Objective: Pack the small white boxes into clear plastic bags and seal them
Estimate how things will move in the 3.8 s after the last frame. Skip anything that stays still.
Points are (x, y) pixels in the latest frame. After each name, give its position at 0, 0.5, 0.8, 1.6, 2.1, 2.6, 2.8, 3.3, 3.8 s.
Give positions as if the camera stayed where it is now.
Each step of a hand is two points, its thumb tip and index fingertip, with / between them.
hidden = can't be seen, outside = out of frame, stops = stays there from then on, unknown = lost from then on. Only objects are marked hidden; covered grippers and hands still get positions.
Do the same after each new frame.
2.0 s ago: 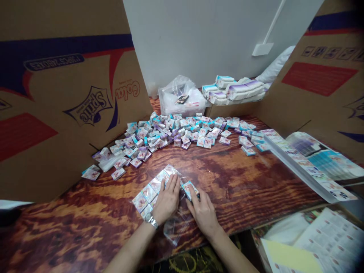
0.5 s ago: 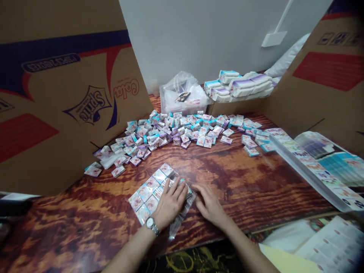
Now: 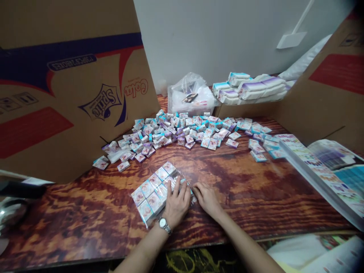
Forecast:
clear plastic bag filled with small boxes: (160, 194) (162, 190) (164, 188) (161, 187) stops
left hand: (189, 196)/(191, 188) (187, 196)/(191, 188) (187, 198)/(190, 192) (175, 193)/(179, 183) (178, 189)/(179, 178) (175, 188)/(178, 174) stops
right hand: (194, 187)/(193, 191) (198, 193)/(196, 197) (198, 195)/(196, 198) (186, 197)/(184, 186) (186, 194)/(185, 184) (186, 193)/(187, 183) (185, 191)/(188, 183) (185, 187)/(188, 180) (183, 188)/(187, 176)

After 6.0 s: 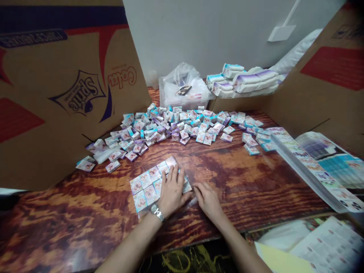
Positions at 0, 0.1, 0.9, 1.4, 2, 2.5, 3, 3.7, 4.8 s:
left hand: (189, 188)/(185, 168) (189, 188)/(186, 167) (184, 180)/(179, 160) (143, 190)/(129, 179) (155, 201)/(148, 183) (161, 199)/(152, 179) (157, 196)/(154, 178) (140, 214)/(130, 199) (140, 226)/(143, 224)
right hand: (196, 188)/(193, 188) (197, 188)/(193, 188) (197, 193)/(194, 195) (185, 179)/(189, 165) (178, 186)/(170, 176) (175, 194)/(166, 175) (178, 189)/(166, 177) (157, 193)/(143, 187) (141, 238)/(141, 235)

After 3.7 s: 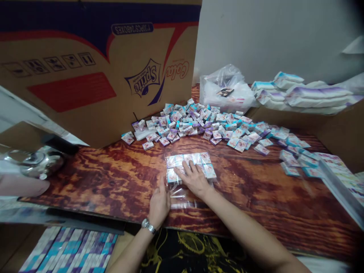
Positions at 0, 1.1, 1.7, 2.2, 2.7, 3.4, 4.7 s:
left hand: (167, 192)/(161, 176) (170, 200)/(169, 201) (169, 200)/(166, 203) (166, 200)/(163, 201) (157, 205)/(163, 195) (169, 198)/(176, 197) (172, 173)/(167, 178)
right hand: (184, 179)/(174, 170) (168, 211)/(168, 209) (168, 212)/(169, 213) (355, 234)/(355, 244) outside/(256, 266) (221, 188)/(218, 189) (215, 168)/(217, 174)

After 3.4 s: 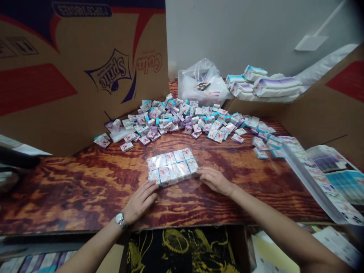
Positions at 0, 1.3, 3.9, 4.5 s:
clear plastic bag filled with small boxes: (172, 168) (172, 167) (186, 182) (182, 184)
left hand: (151, 198)/(159, 196) (153, 172)/(149, 178) (226, 225)/(238, 212) (286, 263)/(297, 264)
right hand: (202, 180)/(199, 181) (196, 161)/(198, 167) outside (309, 267)/(304, 258)

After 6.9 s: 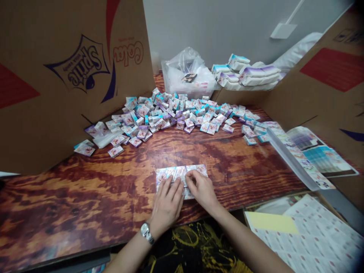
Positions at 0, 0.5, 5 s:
left hand: (180, 197)/(186, 184) (184, 198)/(185, 184) (197, 163)/(199, 158)
right hand: (188, 177)/(186, 178) (186, 192)/(180, 180) (279, 201)/(283, 199)

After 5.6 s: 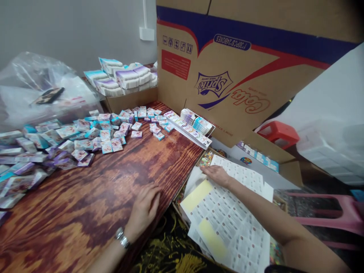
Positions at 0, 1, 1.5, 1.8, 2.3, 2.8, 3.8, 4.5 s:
empty clear plastic bag: hidden (191, 177) (172, 182) (133, 199) (102, 207) (101, 204) (101, 209) (72, 206)
left hand: (157, 197)/(163, 190) (181, 179)/(184, 175) (158, 177)/(160, 178) (94, 195)/(94, 199) (90, 237)/(93, 222) (110, 245)/(108, 230) (112, 252)/(112, 230) (55, 246)/(73, 230)
right hand: (207, 172)/(200, 172) (198, 166)/(193, 158) (194, 156)/(189, 153) (171, 175)/(167, 168) (122, 211)/(119, 202) (120, 195)/(122, 198) (108, 211)/(112, 206) (123, 181)/(126, 166)

